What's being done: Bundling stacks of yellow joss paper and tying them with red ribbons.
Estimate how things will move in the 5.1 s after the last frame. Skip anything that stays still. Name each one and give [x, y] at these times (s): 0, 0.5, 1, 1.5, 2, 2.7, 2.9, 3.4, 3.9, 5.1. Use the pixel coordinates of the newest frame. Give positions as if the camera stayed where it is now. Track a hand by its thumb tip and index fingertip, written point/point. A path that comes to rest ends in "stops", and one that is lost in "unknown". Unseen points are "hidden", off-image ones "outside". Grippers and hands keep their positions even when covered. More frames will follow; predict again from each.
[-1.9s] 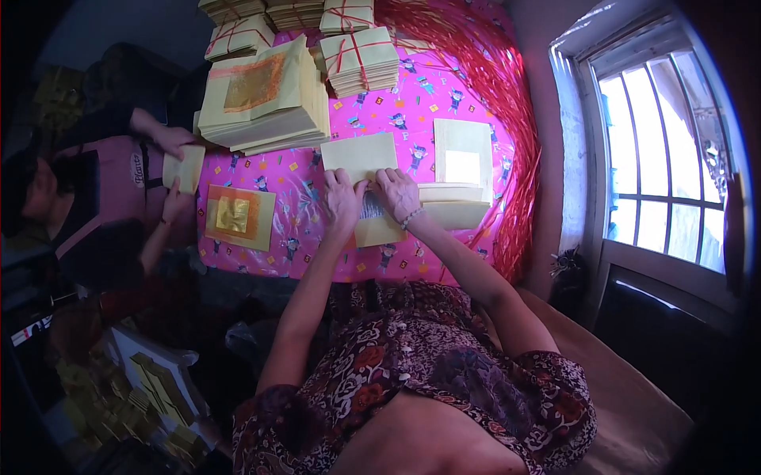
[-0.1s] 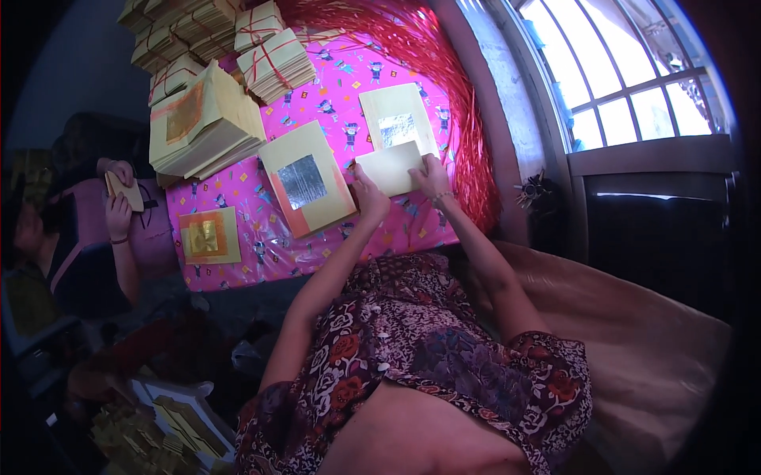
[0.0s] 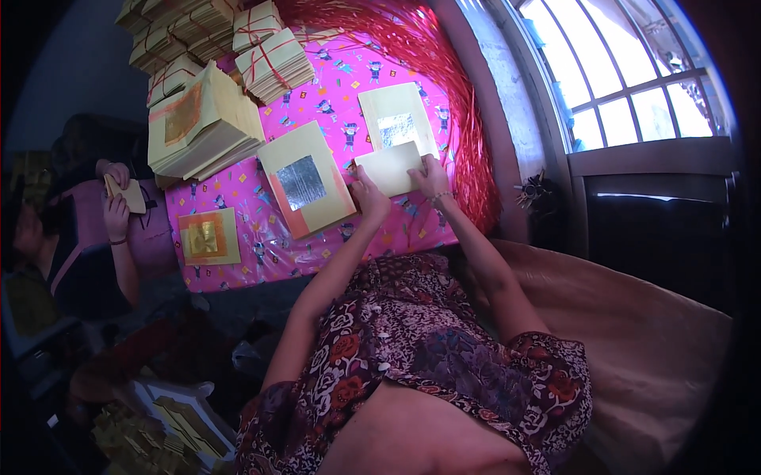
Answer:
yellow joss paper sheets with silver foil: [304, 180] [304, 180] [304, 180] [304, 180] [305, 179] [304, 179] [304, 179] [304, 177] [299, 164] [297, 160]
left hand: [377, 191]/[355, 164] [375, 188]/[360, 165] [383, 183]/[381, 175] [365, 210]/[364, 194] [313, 235]/[305, 214] [308, 236]/[303, 217] [309, 235]/[302, 217] [304, 229]/[296, 208] [281, 188]/[278, 185] [288, 179]/[277, 179]
right hand: [410, 170]/[421, 161] [408, 171]/[420, 161] [409, 171]/[418, 162] [376, 181]/[377, 169] [353, 215]/[352, 205] [346, 200]/[355, 197] [346, 200]/[355, 198] [347, 195]/[354, 194] [335, 181]/[337, 163] [324, 160]/[340, 160]

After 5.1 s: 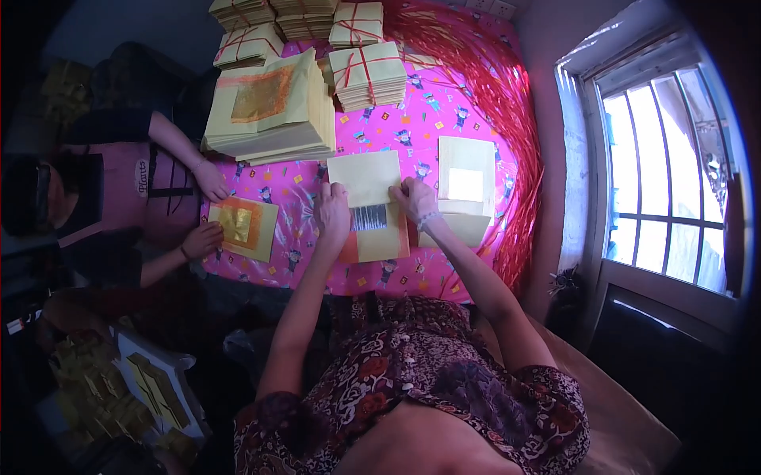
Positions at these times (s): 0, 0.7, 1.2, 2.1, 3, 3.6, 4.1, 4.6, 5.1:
yellow joss paper sheets with silver foil: [364, 178] [367, 178] [367, 175] [464, 264] [445, 217] [446, 219] [455, 224] stops
left hand: [350, 194]/[339, 190] [367, 200]/[348, 193] [338, 189]/[320, 189] [432, 275]/[432, 263] [424, 232]/[425, 209] [427, 244]/[438, 226] [379, 268]/[378, 252] [354, 259]/[344, 234] [350, 259]/[350, 245]
right hand: [392, 190]/[406, 193] [381, 203]/[386, 197] [380, 204]/[384, 195] [490, 265]/[496, 254] [465, 219]/[476, 211] [468, 218]/[481, 208] [405, 253]/[405, 233] [400, 255]/[398, 238] [397, 247]/[404, 241]

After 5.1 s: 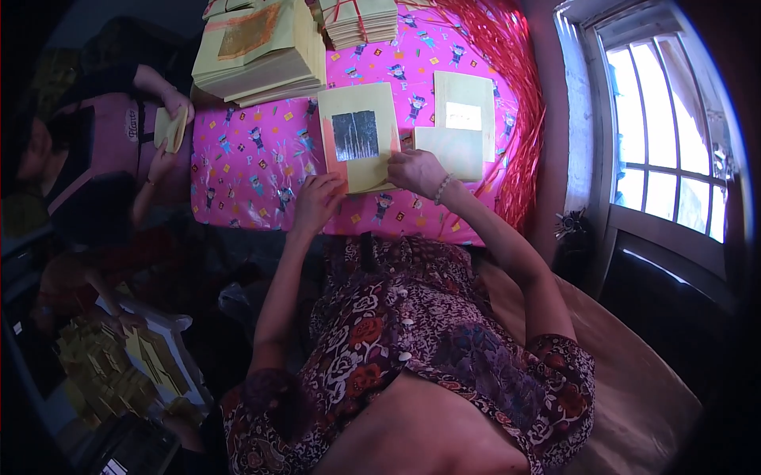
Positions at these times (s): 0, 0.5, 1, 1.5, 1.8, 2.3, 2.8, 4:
yellow joss paper sheets with silver foil: [358, 137] [356, 133] [359, 122] [356, 109] stops
left hand: [340, 195]/[340, 179] [338, 182]/[336, 175] [333, 144]/[328, 138] [332, 126]/[326, 130] [332, 125]/[322, 122] [350, 131]/[337, 124] [366, 136]/[344, 125] [363, 145]/[360, 146]
right hand: [390, 180]/[398, 174] [394, 176]/[395, 165] [391, 143]/[398, 134] [384, 116]/[398, 123] [384, 115]/[398, 121] [384, 118]/[400, 117] [374, 132]/[381, 128] [379, 139]/[380, 134]

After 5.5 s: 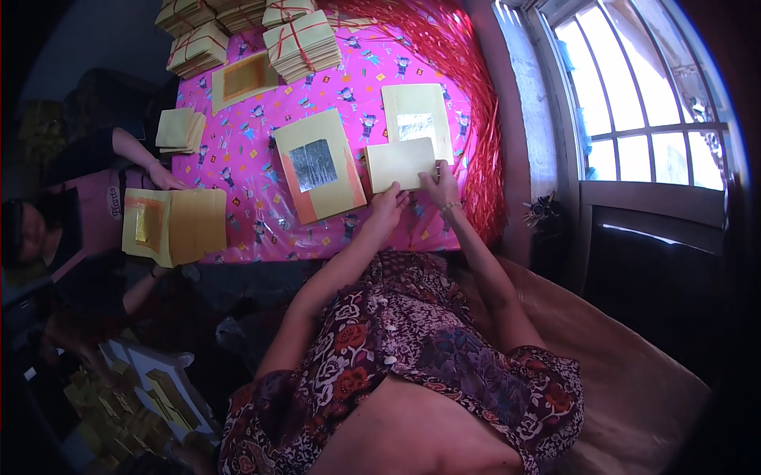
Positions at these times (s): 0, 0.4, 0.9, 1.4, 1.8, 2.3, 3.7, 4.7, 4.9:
left hand: [397, 181]/[396, 181] [395, 180]/[398, 183] [363, 184]/[370, 181] [295, 154]/[286, 148] [306, 152]/[298, 147] [288, 201]/[282, 194] [312, 215]/[312, 209] [298, 188]/[290, 177] [298, 174]/[291, 172]
right hand: [422, 173]/[434, 165] [425, 176]/[437, 169] [427, 159]/[446, 142] [317, 129]/[329, 117] [321, 128]/[336, 117] [364, 173]/[361, 164] [349, 197]/[357, 192] [347, 173]/[350, 164] [344, 162]/[347, 152]

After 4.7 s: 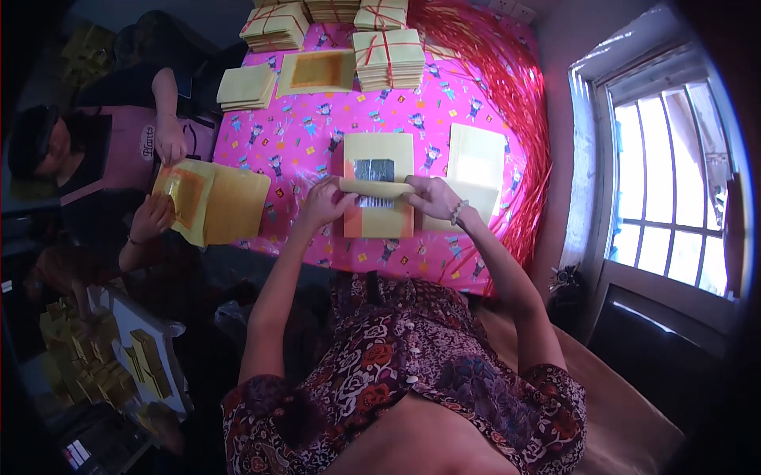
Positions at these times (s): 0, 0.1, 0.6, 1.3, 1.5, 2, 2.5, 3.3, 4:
yellow joss paper sheets with silver foil: [377, 176] [380, 169] [379, 161] [379, 162] [381, 158] [389, 157] [384, 161] [375, 150] [455, 185]
left hand: [351, 198]/[346, 185] [355, 185]/[348, 180] [353, 170]/[340, 177] [364, 169]/[357, 165] [386, 175]/[370, 168] [391, 177]/[376, 168] [382, 178]/[370, 171] [344, 161]/[338, 161] [425, 193]/[423, 186]
right hand: [406, 198]/[410, 190] [407, 188]/[410, 178] [403, 166]/[418, 171] [401, 164]/[416, 169] [404, 161]/[417, 167] [397, 180]/[404, 175] [399, 180]/[403, 175] [387, 178]/[386, 171] [465, 208]/[462, 198]

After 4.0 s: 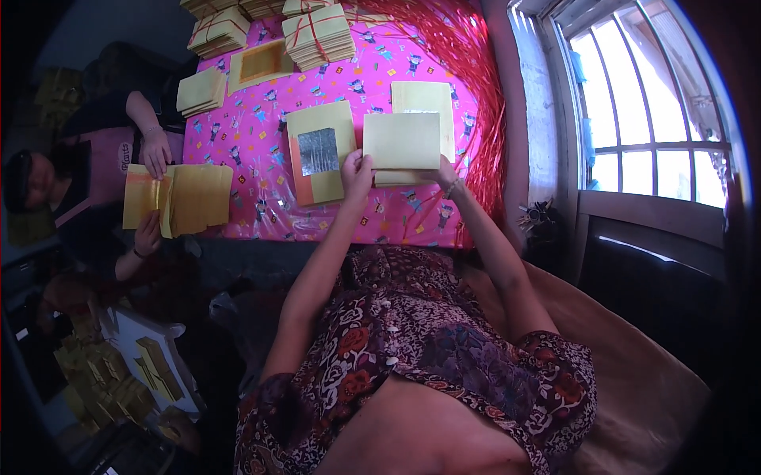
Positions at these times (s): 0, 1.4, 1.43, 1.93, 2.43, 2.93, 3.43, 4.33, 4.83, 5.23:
yellow joss paper sheets with silver foil: [402, 141] [397, 160] [398, 160] [407, 162] [405, 155] stops
left hand: [368, 155]/[367, 149] [378, 176]/[373, 167] [378, 175]/[373, 168] [388, 173]/[385, 169] [373, 187]/[363, 160] [313, 210]/[305, 186] [310, 210]/[306, 192] [304, 209]/[301, 193] [304, 207]/[301, 189] [294, 179]/[292, 175]
right hand: [417, 162]/[413, 154] [418, 155]/[433, 146] [418, 155]/[433, 146] [423, 157]/[439, 148] [432, 143]/[449, 134] [356, 201]/[352, 181] [350, 196]/[356, 188] [345, 187]/[357, 183] [344, 184]/[355, 180] [345, 186]/[347, 164]

